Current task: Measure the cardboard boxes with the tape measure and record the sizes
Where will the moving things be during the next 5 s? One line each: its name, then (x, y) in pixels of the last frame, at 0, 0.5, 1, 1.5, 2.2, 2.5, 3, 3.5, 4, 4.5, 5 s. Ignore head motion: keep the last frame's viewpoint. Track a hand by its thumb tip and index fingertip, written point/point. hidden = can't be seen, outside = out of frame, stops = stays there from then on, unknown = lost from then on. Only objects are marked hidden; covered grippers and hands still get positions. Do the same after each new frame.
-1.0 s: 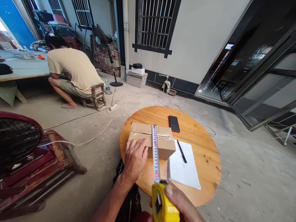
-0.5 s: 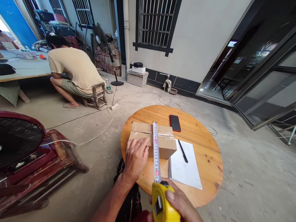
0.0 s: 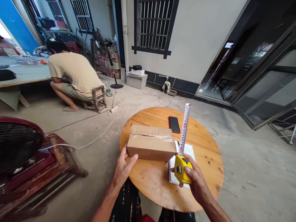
brown cardboard box: (152, 143) (153, 155) (149, 149) (149, 145) (151, 143) (148, 139) stops
yellow tape measure: (183, 170) (177, 144) (186, 198) (173, 194) (162, 197) (171, 200) (176, 214) (151, 145) (147, 132) stops
black pen: (179, 144) (179, 144) (179, 144) (179, 144) (179, 144) (179, 144) (179, 144) (179, 144) (188, 148) (186, 151) (189, 153)
white paper sheets: (184, 158) (184, 158) (184, 158) (184, 158) (184, 158) (184, 158) (184, 158) (184, 158) (184, 158) (184, 158) (213, 154)
left hand: (134, 154)/(127, 142) (134, 153)/(130, 142) (129, 151)/(132, 142) (134, 152)/(128, 140) (137, 154)/(130, 142) (125, 150)/(121, 139) (131, 158)/(128, 152) (138, 167)/(139, 157) (146, 160)/(146, 149) (149, 153)/(146, 141) (238, 204)/(224, 187)
right hand: (185, 166)/(181, 155) (178, 136)/(174, 136) (186, 187)/(174, 182) (173, 177)/(162, 180) (161, 177)/(153, 183) (172, 213)/(161, 194) outside/(168, 185) (151, 157)/(149, 142) (191, 150)/(187, 148) (191, 156)/(190, 157) unknown

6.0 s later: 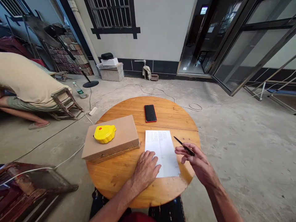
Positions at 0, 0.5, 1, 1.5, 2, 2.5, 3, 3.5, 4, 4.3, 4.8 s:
black pen: (185, 147) (188, 142) (184, 139) (178, 141) stops
left hand: (158, 165)/(158, 164) (170, 164)/(175, 154) (170, 163)/(171, 151) (167, 158)/(168, 146) stops
right hand: (188, 152)/(184, 147) (188, 139)/(187, 141) (173, 134)/(172, 137) (168, 137)/(167, 140) stops

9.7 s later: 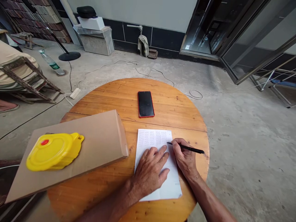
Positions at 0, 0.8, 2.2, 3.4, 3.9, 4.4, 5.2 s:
black pen: (186, 147) (193, 147) (168, 147) (150, 156) (149, 156) (148, 159) (144, 142)
left hand: (167, 170)/(169, 155) (167, 169)/(169, 155) (142, 183)/(142, 165) (143, 196)/(144, 176) (132, 194)/(133, 170) (138, 197)/(143, 180) (139, 197)/(144, 180)
right hand: (175, 142)/(172, 145) (180, 139)/(177, 142) (169, 147)/(162, 135) (154, 158)/(148, 148) (152, 158)/(148, 148) (153, 158)/(148, 149) (148, 143)/(140, 134)

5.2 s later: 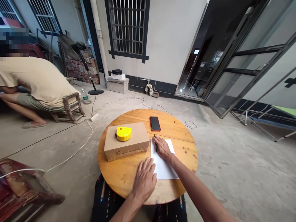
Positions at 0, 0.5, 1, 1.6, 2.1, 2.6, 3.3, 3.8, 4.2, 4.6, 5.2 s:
brown cardboard box: (126, 141) (126, 141) (126, 141) (126, 141) (126, 141) (126, 141) (126, 141) (127, 137) (126, 150) stops
yellow tape measure: (123, 133) (123, 133) (123, 133) (123, 133) (125, 130) (167, 150) (167, 158) (155, 148) (157, 173) (163, 183) (162, 202)
black pen: (156, 144) (165, 147) (164, 147) (163, 145) stops
left hand: (155, 174)/(157, 165) (154, 174)/(157, 164) (154, 174)/(157, 165) (157, 173)/(157, 163) (157, 174)/(156, 163) (154, 174)/(158, 163) (112, 149)/(106, 140) (109, 151)/(103, 139) (108, 163)/(103, 153) (96, 180)/(88, 168) (109, 187)/(111, 196)
right hand: (158, 144)/(153, 139) (167, 146)/(162, 143) (168, 145)/(163, 140) (141, 136)/(140, 130) (122, 135)/(124, 126) (173, 146)/(163, 144) (172, 160)/(163, 148) (158, 150)/(151, 141) (162, 177)/(152, 161) (169, 201)/(155, 170) (167, 220)/(151, 186)

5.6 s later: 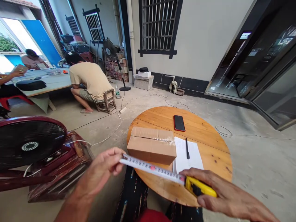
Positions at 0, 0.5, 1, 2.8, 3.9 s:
yellow tape measure: (200, 189) (195, 139) (194, 138) hidden (179, 195)
left hand: (123, 154)/(124, 159) (130, 129)/(129, 134) (132, 133)/(131, 136) (134, 151)/(131, 140) (136, 150)/(126, 137)
right hand: (199, 200)/(183, 173) (190, 142)/(183, 139) unknown

